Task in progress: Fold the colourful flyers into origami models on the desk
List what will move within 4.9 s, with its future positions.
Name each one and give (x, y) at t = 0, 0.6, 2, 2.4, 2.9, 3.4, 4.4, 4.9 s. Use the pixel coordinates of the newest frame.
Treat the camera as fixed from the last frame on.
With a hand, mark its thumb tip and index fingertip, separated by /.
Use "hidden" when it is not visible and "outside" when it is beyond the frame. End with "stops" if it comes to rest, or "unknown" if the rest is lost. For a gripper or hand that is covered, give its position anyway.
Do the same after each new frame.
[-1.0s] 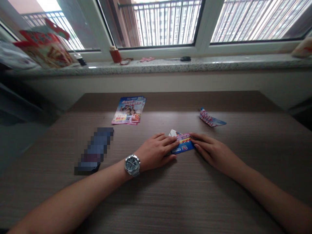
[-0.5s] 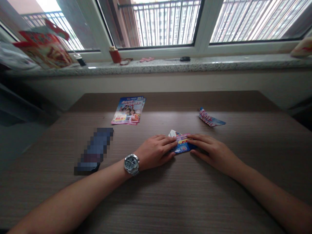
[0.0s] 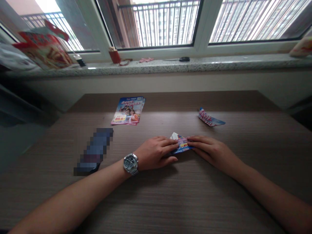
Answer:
left hand: (176, 160)/(181, 147) (170, 145)/(174, 141) (177, 164)/(186, 150) (177, 166)/(185, 152) (178, 167)/(186, 153) (178, 167)/(186, 153) (178, 165)/(185, 153) (172, 143)/(171, 133)
right hand: (196, 148)/(187, 145) (197, 148)/(190, 140) (195, 144)/(194, 141) (197, 144)/(193, 130) (191, 147)/(191, 142) (200, 142)/(199, 142) (193, 145)/(190, 134) (193, 145)/(190, 134)

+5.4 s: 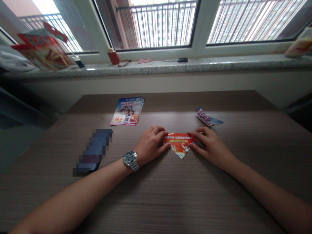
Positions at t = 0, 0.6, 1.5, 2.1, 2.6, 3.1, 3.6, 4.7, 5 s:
partly folded red and blue flyer: (179, 143) (179, 143) (180, 147) (179, 149) (179, 149) (179, 147) (180, 144) (183, 155) (183, 154)
left hand: (170, 144)/(169, 136) (170, 145)/(169, 135) (171, 146)/(174, 141) (173, 150)/(178, 142) (174, 153)/(179, 149) (176, 162)/(183, 156) (177, 163)/(183, 149) (178, 170)/(185, 153) (178, 168)/(183, 153)
right hand: (192, 144)/(188, 134) (191, 145)/(189, 137) (191, 146)/(185, 136) (190, 152)/(181, 146) (189, 154)/(180, 148) (190, 154)/(181, 149) (190, 154)/(181, 147) stops

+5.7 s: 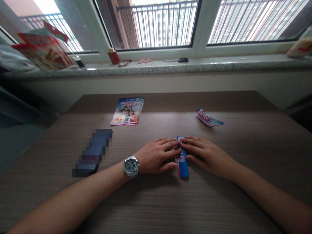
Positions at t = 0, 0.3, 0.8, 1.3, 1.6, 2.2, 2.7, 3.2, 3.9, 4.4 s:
left hand: (178, 167)/(182, 152) (177, 167)/(183, 150) (178, 166)/(182, 148) (177, 160)/(183, 149) (177, 159)/(182, 149) (177, 158)/(182, 151) (177, 156)/(183, 147) (177, 158)/(183, 148) (176, 158)/(183, 150) (176, 163)/(183, 155)

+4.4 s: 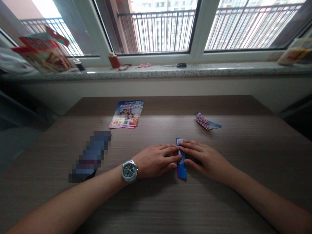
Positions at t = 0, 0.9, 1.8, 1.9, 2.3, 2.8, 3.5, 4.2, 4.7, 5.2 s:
left hand: (176, 166)/(183, 158) (175, 166)/(183, 158) (176, 166)/(182, 158) (176, 166)/(182, 158) (176, 166)/(182, 159) (175, 166)/(181, 159) (174, 161)/(179, 154) stops
right hand: (187, 161)/(179, 149) (187, 161)/(178, 150) (186, 152)/(184, 152) (185, 152)/(184, 152) (184, 144)/(184, 145) (183, 138)/(184, 140) (181, 144)/(183, 146) (183, 156)/(186, 157) (185, 172)/(191, 174) (190, 161)/(181, 153)

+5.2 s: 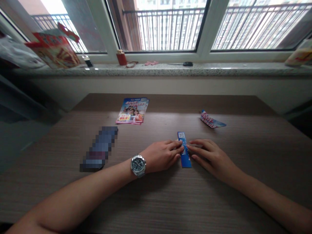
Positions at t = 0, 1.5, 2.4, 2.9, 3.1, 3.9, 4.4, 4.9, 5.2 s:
partly folded red and blue flyer: (184, 150) (184, 149) (182, 146) (180, 141) (177, 138) (179, 138) (181, 141) stops
left hand: (180, 156)/(185, 149) (180, 156)/(185, 149) (181, 160)/(186, 149) (180, 157)/(182, 146) (179, 153)/(180, 142) (179, 152)/(182, 140) (179, 152)/(182, 142) (179, 149)/(182, 144) (181, 149)/(181, 145)
right hand: (195, 156)/(187, 149) (203, 173)/(191, 168) (194, 148)/(185, 140) (193, 148)/(186, 139) (193, 149)/(186, 139) (192, 147)/(185, 140) (190, 147)/(184, 143) (192, 147)/(185, 145) (192, 147)/(187, 146)

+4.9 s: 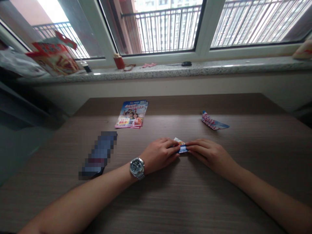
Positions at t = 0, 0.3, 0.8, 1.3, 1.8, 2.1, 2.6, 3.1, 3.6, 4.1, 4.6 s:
left hand: (179, 155)/(182, 149) (181, 155)/(182, 150) (176, 147)/(176, 145) (177, 148)/(179, 146) (179, 150)/(181, 149) (180, 152)/(182, 149) (179, 155)/(180, 153) (176, 153)/(177, 152) (179, 152)/(180, 149) (177, 153)/(180, 150) (175, 152)/(180, 148)
right hand: (192, 152)/(185, 150) (192, 152)/(187, 151) (192, 156)/(184, 147) (189, 159)/(182, 151) (189, 157)/(183, 152) (191, 157)/(184, 153) (192, 159)/(186, 156) (194, 156)/(189, 153) (194, 156)/(187, 150) (194, 155)/(190, 152) (199, 153)/(194, 151)

